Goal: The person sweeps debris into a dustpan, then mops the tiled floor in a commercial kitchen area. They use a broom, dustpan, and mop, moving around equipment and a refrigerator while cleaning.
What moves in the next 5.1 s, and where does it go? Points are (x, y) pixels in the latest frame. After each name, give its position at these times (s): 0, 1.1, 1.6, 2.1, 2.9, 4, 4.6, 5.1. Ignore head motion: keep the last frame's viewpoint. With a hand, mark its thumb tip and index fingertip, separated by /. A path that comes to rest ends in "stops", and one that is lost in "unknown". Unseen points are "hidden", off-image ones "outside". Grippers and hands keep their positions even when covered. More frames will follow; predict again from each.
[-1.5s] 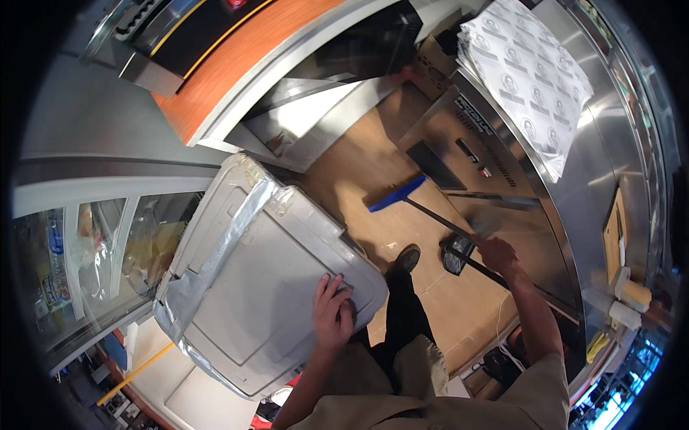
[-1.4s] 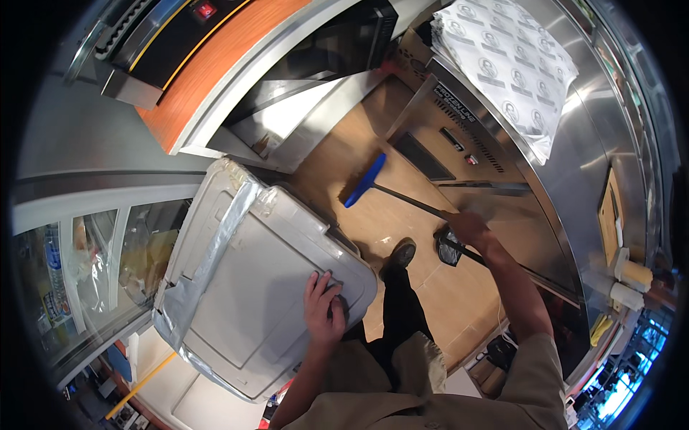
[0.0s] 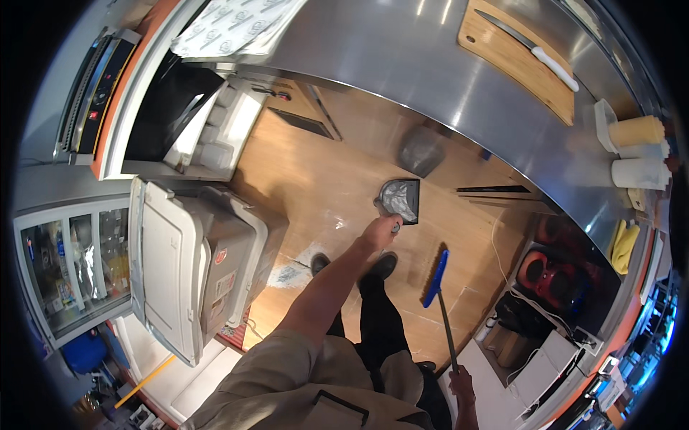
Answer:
blue broom with gray handle: (441, 300) (323, 251) (388, 225) (366, 195) (416, 276) (494, 268) (480, 260) (454, 268)
black long-handled dustpan: (397, 204) (286, 245) (293, 243) (293, 239) (328, 234) (464, 242) (461, 241) (441, 240)
left hand: (395, 233)/(399, 222) (286, 266)/(283, 260) (287, 273)/(286, 268) (285, 272)/(282, 267) (299, 275)/(299, 270) (445, 267)/(448, 260) (438, 270)/(439, 263) (421, 276)/(421, 270)
right hand: (452, 373)/(453, 375) (362, 302)/(360, 284) (389, 278)/(398, 260) (391, 264)/(391, 240) (398, 344)/(413, 332) (470, 327)/(482, 314) (466, 328)/(477, 310) (455, 330)/(462, 313)

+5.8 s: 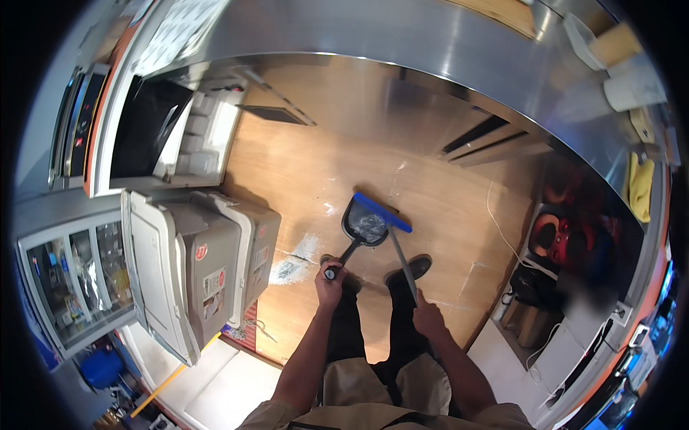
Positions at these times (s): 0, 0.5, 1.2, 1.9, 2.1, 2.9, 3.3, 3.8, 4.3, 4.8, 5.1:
blue broom with gray handle: (394, 239) (341, 190) (297, 186) (424, 254) (455, 298) (474, 311) (465, 291) (496, 297) (511, 252) (477, 297) (467, 307)
black long-handled dustpan: (364, 225) (291, 239) (266, 239) (279, 233) (295, 228) (379, 234) (432, 252) (441, 253) (446, 251) (449, 256) (450, 266)
left hand: (344, 271)/(340, 266) (284, 278)/(278, 276) (268, 282)/(262, 279) (265, 279)/(262, 273) (273, 271)/(273, 266) (327, 269)/(331, 266) (383, 279)/(388, 276) (395, 273)/(401, 269) (397, 275)/(402, 272) (402, 274)/(406, 271) (408, 278)/(414, 276)
right hand: (417, 311)/(422, 288) (363, 238)/(366, 224) (322, 232)/(326, 216) (410, 321)/(423, 309) (438, 321)/(438, 321) (446, 350)/(453, 343) (431, 328)/(445, 319) (461, 323)/(474, 319) (487, 274)/(493, 273) (447, 357)/(458, 343) (429, 336)/(440, 331)

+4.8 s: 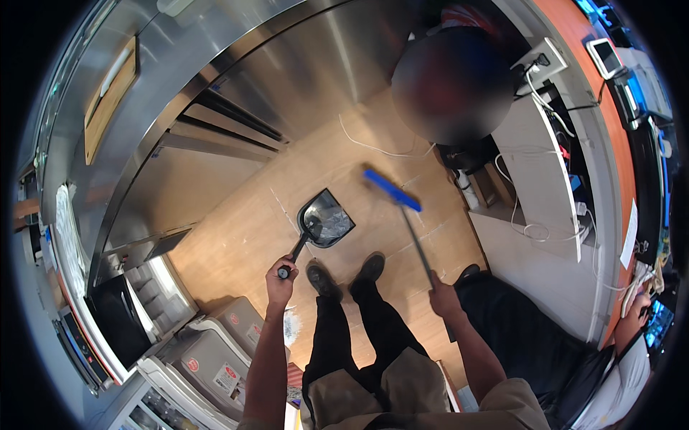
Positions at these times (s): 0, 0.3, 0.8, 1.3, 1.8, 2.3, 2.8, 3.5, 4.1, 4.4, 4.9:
blue broom with gray handle: (406, 217) (416, 231) (450, 265) (422, 289) (407, 334) outside outside (309, 401) (318, 405) (289, 405) (310, 407)
black long-handled dustpan: (322, 221) (333, 226) (351, 234) (379, 248) (402, 275) (403, 315) (415, 354) (414, 383) (377, 400) (349, 415) (341, 415)
left hand: (297, 271)/(294, 267) (306, 270)/(306, 264) (308, 267)/(311, 262) (332, 269)/(336, 266) (353, 274)/(358, 272) (362, 308)/(368, 307) (379, 347)/(386, 348) (420, 365)/(423, 370) (389, 389)/(391, 393) (361, 408)/(363, 411) (351, 410)/(353, 413)
right hand: (433, 293)/(434, 271) (405, 288)/(415, 273) (422, 314)/(434, 305) (392, 346)/(406, 334) (366, 383)/(376, 372) outside outside (291, 388)/(289, 386) (300, 389)/(297, 390) (291, 389)/(284, 389) (294, 401)/(290, 396)

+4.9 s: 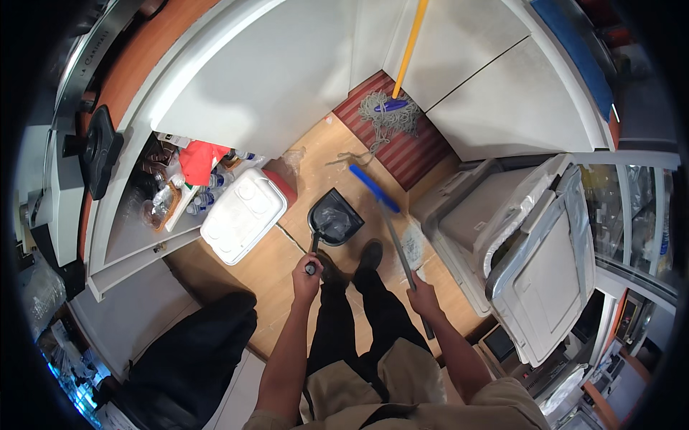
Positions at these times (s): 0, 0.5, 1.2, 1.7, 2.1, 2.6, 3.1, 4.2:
blue broom with gray handle: (386, 216) (374, 212) (362, 143) (343, 176) (320, 179) (347, 171) (343, 247) (375, 285)
black long-handled dustpan: (332, 220) (329, 217) (305, 212) (297, 218) (298, 218) (300, 223) (304, 242) (291, 311)
left hand: (322, 268)/(318, 265) (316, 269)/(312, 265) (308, 267)/(302, 265) (305, 264)/(297, 262) (306, 265)/(299, 263) (309, 267)/(302, 266) (312, 282)/(306, 282) (291, 343)/(287, 343)
right hand: (410, 290)/(415, 270) (392, 292)/(396, 273) (381, 202)/(384, 185) (397, 247)/(391, 227) (370, 221)/(366, 206) (406, 234)/(396, 214) (409, 291)/(399, 275) (377, 336)/(384, 326)

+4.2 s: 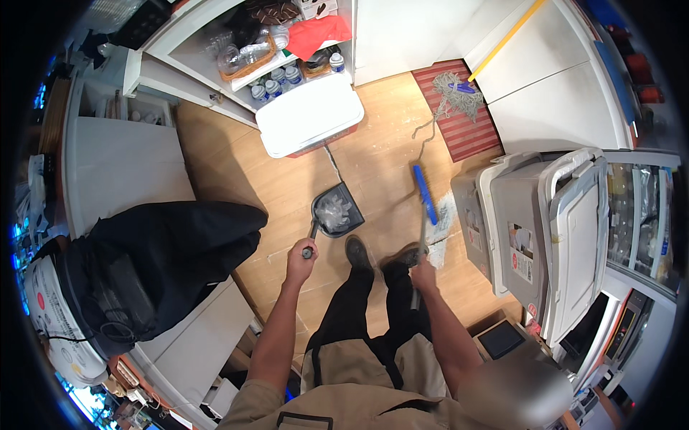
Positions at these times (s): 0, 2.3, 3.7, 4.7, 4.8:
blue broom with gray handle: (424, 217) (484, 352) (553, 333) (541, 344) (538, 349)
black long-handled dustpan: (334, 214) (563, 347) (622, 358) hidden outside
gray taped plastic bin lid: (576, 247) (553, 226) (615, 224) (604, 239) (598, 238)
left hand: (315, 255)/(313, 252) outside (525, 425)/(529, 425) unknown
right hand: (411, 275)/(418, 268) (550, 325)/(546, 324) (628, 330)/(626, 328) (619, 340)/(616, 335) (606, 347)/(606, 337)

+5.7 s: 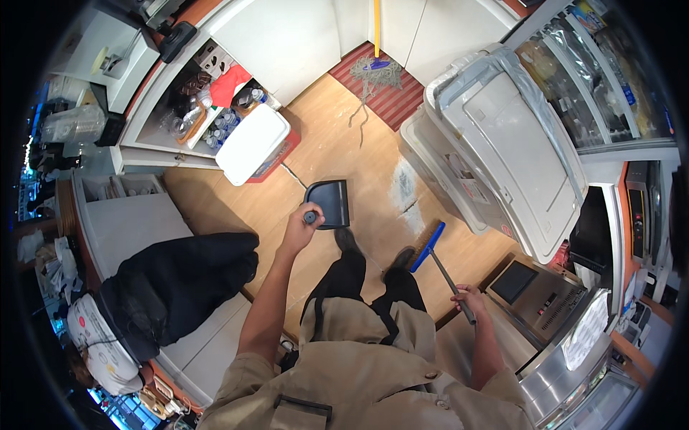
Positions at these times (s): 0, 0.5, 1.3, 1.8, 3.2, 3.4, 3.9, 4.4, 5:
blue broom with gray handle: (436, 259) (361, 208) (442, 330) (484, 353) (559, 289) (556, 291) (564, 277) (561, 263) (557, 262)
black long-handled dustpan: (325, 205) (330, 187) (404, 253) (492, 299) (550, 254) (555, 257) (563, 266) (568, 271) hidden
left hand: (323, 220)/(319, 217) (322, 214)/(321, 208) (389, 260)/(392, 254) (483, 297)/(490, 293) (553, 258)/(556, 262) (557, 262)/(559, 266) (560, 265)/(561, 270) (562, 272)/(562, 270) (552, 263)/(552, 262)
right hand: (456, 297)/(457, 289) (360, 247)/(360, 245) (427, 356)/(424, 353) (469, 378)/(465, 377) (540, 321)/(540, 318) (544, 308)/(543, 304) (560, 277)/(557, 277) (547, 268)/(545, 267) (497, 289)/(498, 284)

